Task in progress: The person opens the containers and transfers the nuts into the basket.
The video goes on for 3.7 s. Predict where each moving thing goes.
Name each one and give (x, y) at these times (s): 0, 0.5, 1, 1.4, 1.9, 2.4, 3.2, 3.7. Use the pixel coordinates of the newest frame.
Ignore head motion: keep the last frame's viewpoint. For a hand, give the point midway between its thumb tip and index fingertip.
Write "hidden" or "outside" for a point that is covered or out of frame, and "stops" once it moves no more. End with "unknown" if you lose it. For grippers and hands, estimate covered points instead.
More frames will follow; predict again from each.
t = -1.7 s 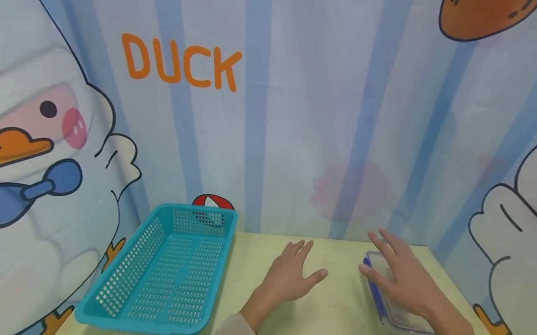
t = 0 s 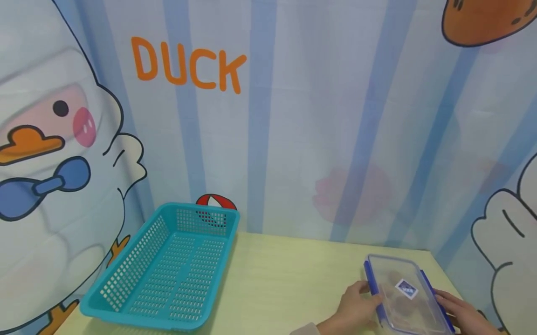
clear plastic container with blue latches: (405, 300) (379, 290) (334, 277) (317, 275) (314, 277) (318, 280) stops
clear lid with blue rim: (406, 291) (379, 279) (333, 265) (316, 264) (313, 266) (318, 268) stops
left hand: (368, 280) (343, 265) (303, 252) (287, 252) (284, 252) (288, 249) (294, 254) (294, 254)
right hand: (417, 285) (390, 271) (349, 256) (334, 257) (330, 257) (329, 249) (331, 250) (333, 253)

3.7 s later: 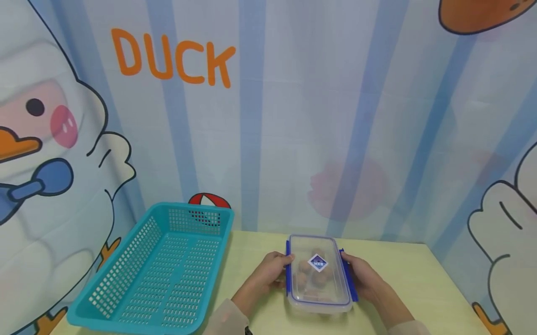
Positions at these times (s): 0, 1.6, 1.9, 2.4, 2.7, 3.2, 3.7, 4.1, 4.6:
clear lid with blue rim: (318, 267) (321, 269) (322, 268) (322, 269) (319, 268) (321, 263) (327, 248) (336, 227) (347, 230)
left hand: (291, 251) (288, 250) (288, 242) (293, 256) (290, 255) (292, 249) (296, 235) (303, 214) (306, 213)
right hand: (330, 248) (327, 250) (329, 251) (337, 261) (334, 261) (337, 257) (344, 241) (358, 224) (370, 223)

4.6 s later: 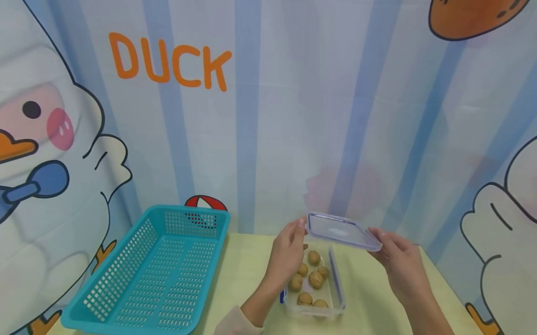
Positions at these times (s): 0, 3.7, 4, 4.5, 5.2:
clear lid with blue rim: (341, 232) (396, 293) stops
left hand: (302, 215) (367, 283) (328, 264) (303, 264) (298, 269)
right hand: (365, 224) (401, 266) (370, 247) (332, 251) (328, 256)

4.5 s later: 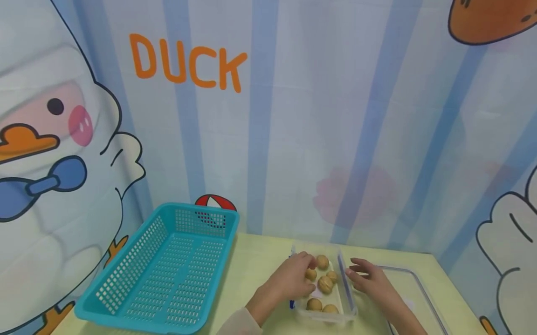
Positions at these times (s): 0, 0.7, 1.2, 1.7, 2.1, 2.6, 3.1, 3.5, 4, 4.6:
walnut: (306, 287) (308, 287) (309, 287) (315, 282) (315, 283) (295, 289) (239, 242) (212, 238) (207, 256) (213, 257)
left hand: (311, 268) (305, 273) (306, 273) (312, 270) (315, 277) (296, 282) (243, 236) (218, 232) (212, 248) (218, 249)

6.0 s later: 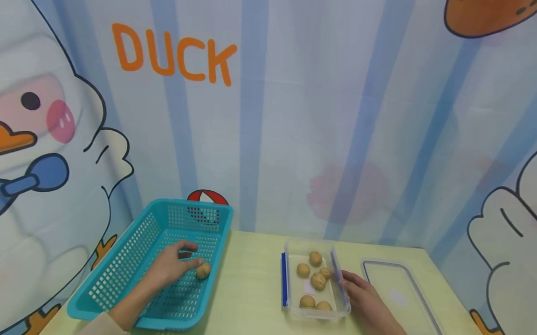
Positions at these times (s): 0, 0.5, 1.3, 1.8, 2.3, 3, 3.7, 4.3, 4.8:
walnut: (307, 302) (307, 302) (307, 302) (307, 302) (307, 302) (307, 302) (309, 302) (313, 289) (316, 287)
left hand: (206, 247) (206, 249) (219, 241) (284, 268) (306, 277) (307, 289) (307, 293) (313, 280) (314, 279)

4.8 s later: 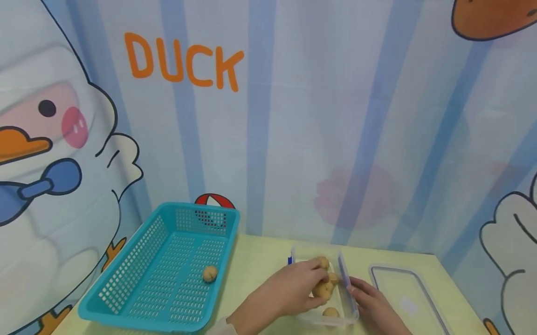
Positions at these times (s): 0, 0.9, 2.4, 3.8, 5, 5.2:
walnut: (322, 292) (241, 249) (180, 281) stops
left hand: (320, 284) (247, 242) (205, 255) (318, 281) (331, 301) (331, 303)

